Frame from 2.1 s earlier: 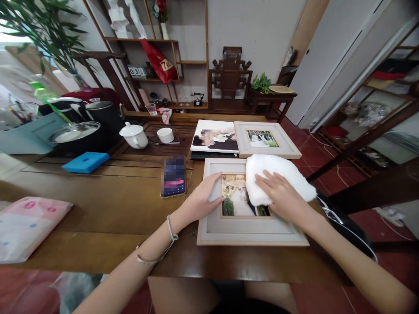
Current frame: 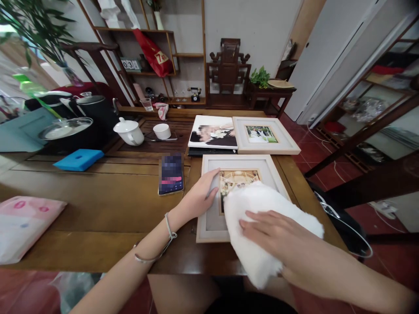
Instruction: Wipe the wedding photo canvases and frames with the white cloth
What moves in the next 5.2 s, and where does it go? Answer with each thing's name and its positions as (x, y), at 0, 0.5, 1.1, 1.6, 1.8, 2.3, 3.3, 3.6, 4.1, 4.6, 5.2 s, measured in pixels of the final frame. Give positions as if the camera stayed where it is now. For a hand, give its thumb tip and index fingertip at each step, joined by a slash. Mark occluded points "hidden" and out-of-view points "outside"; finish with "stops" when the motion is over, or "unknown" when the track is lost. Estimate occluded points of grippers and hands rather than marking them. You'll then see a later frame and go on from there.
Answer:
white cloth: (268, 227) (247, 191) (291, 223) (253, 163) (238, 164) (267, 184) (274, 183) (238, 159) (272, 166) (279, 180) (271, 171)
left hand: (217, 188)/(222, 170) (214, 182)/(220, 170) (218, 189)/(224, 177) (219, 189)/(222, 177) (218, 189)/(218, 178) (220, 192)/(224, 181) (221, 193)/(220, 190) (221, 193)/(221, 191) (221, 193)/(221, 191) (220, 192)/(224, 182) (224, 195)/(224, 176)
right hand: (285, 254)/(240, 232) (238, 213)/(224, 196) (312, 246)/(267, 230) (255, 179)/(234, 169) (242, 181)/(221, 174) (280, 198)/(248, 189) (298, 199)/(261, 189) (256, 164)/(229, 158) (284, 172)/(260, 163) (287, 205)/(264, 181) (274, 183)/(254, 164)

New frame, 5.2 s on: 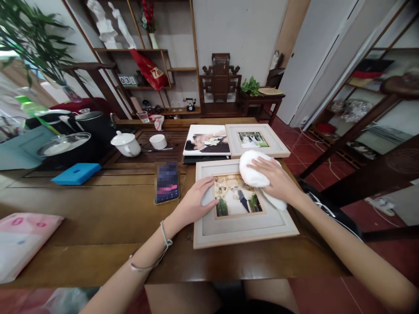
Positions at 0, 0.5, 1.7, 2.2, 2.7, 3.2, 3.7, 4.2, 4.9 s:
white cloth: (262, 174) (276, 229) (264, 177) (257, 223) (239, 193) (260, 227) (258, 164) (263, 199) (245, 192)
left hand: (218, 200)/(218, 182) (218, 200)/(217, 182) (219, 201)/(216, 181) (212, 190)/(217, 181) (211, 188)/(216, 180) (215, 194)/(217, 182) (216, 198)/(217, 180) (215, 198)/(216, 178) (220, 209)/(215, 174)
right hand: (266, 186)/(246, 169) (287, 255)/(249, 227) (267, 200)/(245, 181) (264, 245)/(230, 221) (229, 214)/(222, 190) (269, 251)/(237, 229) (258, 176)/(243, 162) (275, 216)/(243, 202) (254, 210)/(229, 199)

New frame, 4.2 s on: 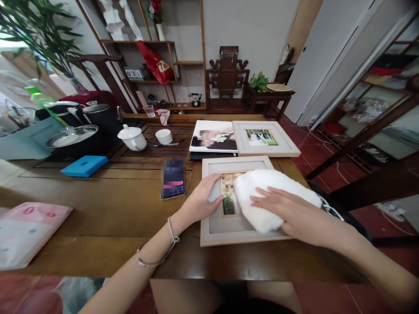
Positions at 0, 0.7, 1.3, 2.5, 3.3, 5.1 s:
white cloth: (272, 199) (254, 191) (229, 158) (273, 179) (278, 201) (298, 232)
light wooden framed wedding photo: (246, 196) (246, 197) (247, 195) (247, 197) (245, 196) (205, 191)
left hand: (222, 196)/(223, 175) (227, 207)/(223, 172) (227, 207)/(227, 184) (227, 206)/(228, 178) (226, 206)/(228, 180) (158, 182)/(153, 172)
right hand: (284, 217)/(250, 201) (262, 210)/(235, 198) (240, 172)/(220, 162) (275, 190)/(258, 175) (277, 221)/(250, 197) (318, 263)/(291, 249)

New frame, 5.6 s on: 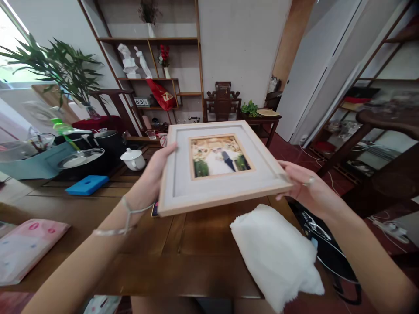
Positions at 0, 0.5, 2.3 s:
white cloth: (276, 253) (276, 253) (269, 246)
light wooden framed wedding photo: (221, 159) (251, 148) (248, 154)
right hand: (283, 167)/(267, 161) (280, 158)/(279, 161) (285, 239)/(274, 213)

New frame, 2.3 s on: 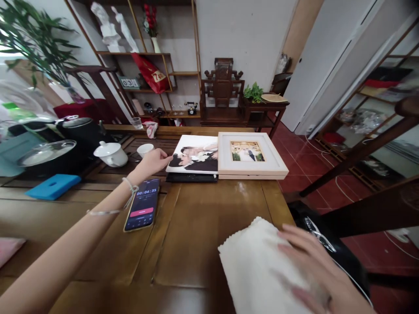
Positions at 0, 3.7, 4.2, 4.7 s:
white cloth: (265, 269) hidden hidden (255, 226)
white wedding portrait canvas: (195, 154) (208, 235) (210, 235) (212, 234)
left hand: (174, 158)/(170, 161) (183, 200)/(185, 204) (188, 209)/(183, 203) (189, 207)/(181, 199)

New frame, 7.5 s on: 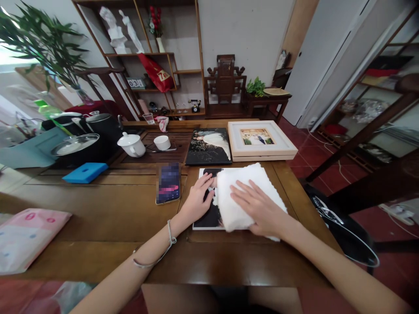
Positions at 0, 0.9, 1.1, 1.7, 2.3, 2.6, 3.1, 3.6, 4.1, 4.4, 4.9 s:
white cloth: (247, 197) (257, 189) (270, 189) (264, 187) (258, 187) (262, 184) (263, 184) (223, 230) (253, 188) (221, 175) (262, 178)
left hand: (213, 192)/(216, 179) (211, 192)/(217, 179) (212, 192)/(216, 179) (211, 192)/(216, 179) (211, 192)/(216, 179) (211, 192)/(216, 179) (208, 189)/(216, 179) (207, 189)/(215, 181) (220, 201)/(220, 182) stops
right hand: (250, 221)/(230, 196) (256, 209)/(239, 186) (259, 204)/(253, 183) (256, 202)/(246, 179) (253, 208)/(239, 183) (252, 206)/(244, 180) (249, 202)/(244, 179) (204, 255)/(200, 220) (251, 197)/(233, 180) (215, 175)/(210, 177) (260, 192)/(245, 172)

